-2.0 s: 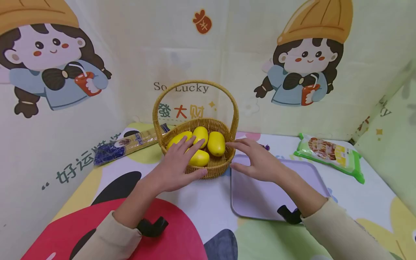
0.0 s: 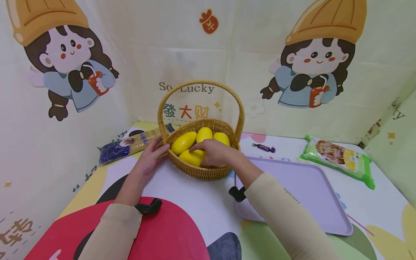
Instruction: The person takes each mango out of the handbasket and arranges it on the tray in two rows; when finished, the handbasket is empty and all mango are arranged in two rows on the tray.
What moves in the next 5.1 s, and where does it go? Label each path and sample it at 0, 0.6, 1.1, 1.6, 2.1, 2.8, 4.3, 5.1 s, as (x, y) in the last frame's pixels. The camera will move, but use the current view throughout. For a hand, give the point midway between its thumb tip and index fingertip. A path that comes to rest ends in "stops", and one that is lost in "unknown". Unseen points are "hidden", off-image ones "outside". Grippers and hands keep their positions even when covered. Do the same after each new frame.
yellow mango: (192, 157) (196, 152) (205, 146) (218, 143) (230, 145) (253, 151) (254, 170) (254, 170)
right hand: (195, 159) (198, 154) (206, 146) (219, 143) (233, 145) (254, 151) (253, 170) (250, 166)

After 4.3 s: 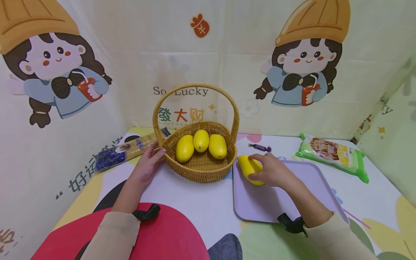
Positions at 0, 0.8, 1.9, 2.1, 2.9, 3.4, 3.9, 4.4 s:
right hand: (249, 170) (246, 166) (223, 147) (216, 146) (207, 144) stops

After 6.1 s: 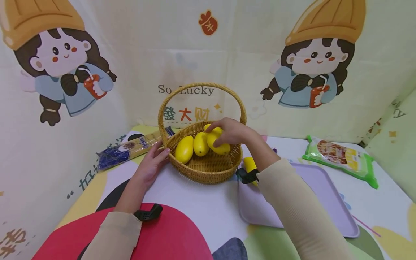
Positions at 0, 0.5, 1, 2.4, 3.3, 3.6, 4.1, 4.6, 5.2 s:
yellow mango: (218, 140) (220, 140) (228, 141) (258, 149) (289, 155) (300, 162) (306, 170) (302, 176) (302, 175)
right hand: (210, 139) (213, 140) (222, 143) (252, 151) (283, 157) (293, 164) (299, 171) (297, 178) (297, 176)

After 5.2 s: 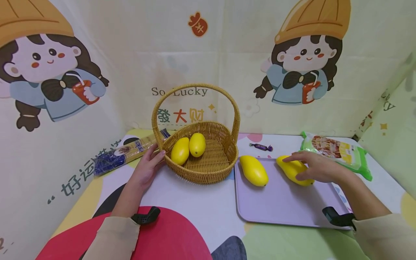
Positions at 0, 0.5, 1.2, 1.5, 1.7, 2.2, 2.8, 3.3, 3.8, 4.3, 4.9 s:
right hand: (292, 173) (293, 171) (292, 168) (288, 159) (286, 152) (275, 142) (253, 136) (231, 137) (215, 138) (204, 135) (196, 137)

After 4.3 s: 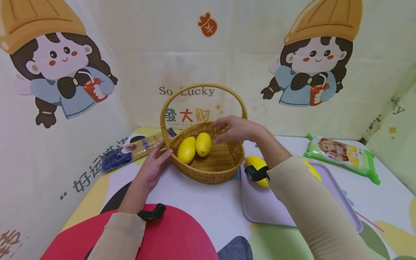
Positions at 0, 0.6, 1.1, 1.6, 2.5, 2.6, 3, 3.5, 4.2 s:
yellow mango: (203, 144) (203, 144) (203, 144) (204, 143) (206, 140) (206, 139) (209, 138) (213, 141) (224, 148)
right hand: (212, 135) (203, 136) (197, 138) (200, 141) (202, 138) (204, 137) (207, 136) (212, 138) (225, 145)

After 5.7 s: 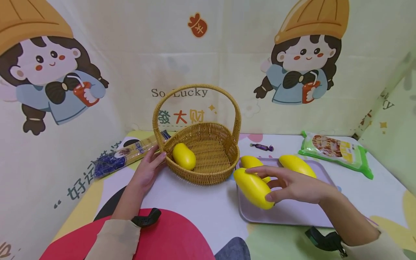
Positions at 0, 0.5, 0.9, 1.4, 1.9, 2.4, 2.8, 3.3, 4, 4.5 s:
yellow mango: (254, 188) (256, 203) (260, 203) (260, 201) stops
right hand: (257, 186) (256, 200) (262, 200) (264, 199) (264, 202) (264, 201) (264, 204) (266, 198) (252, 176) (233, 159)

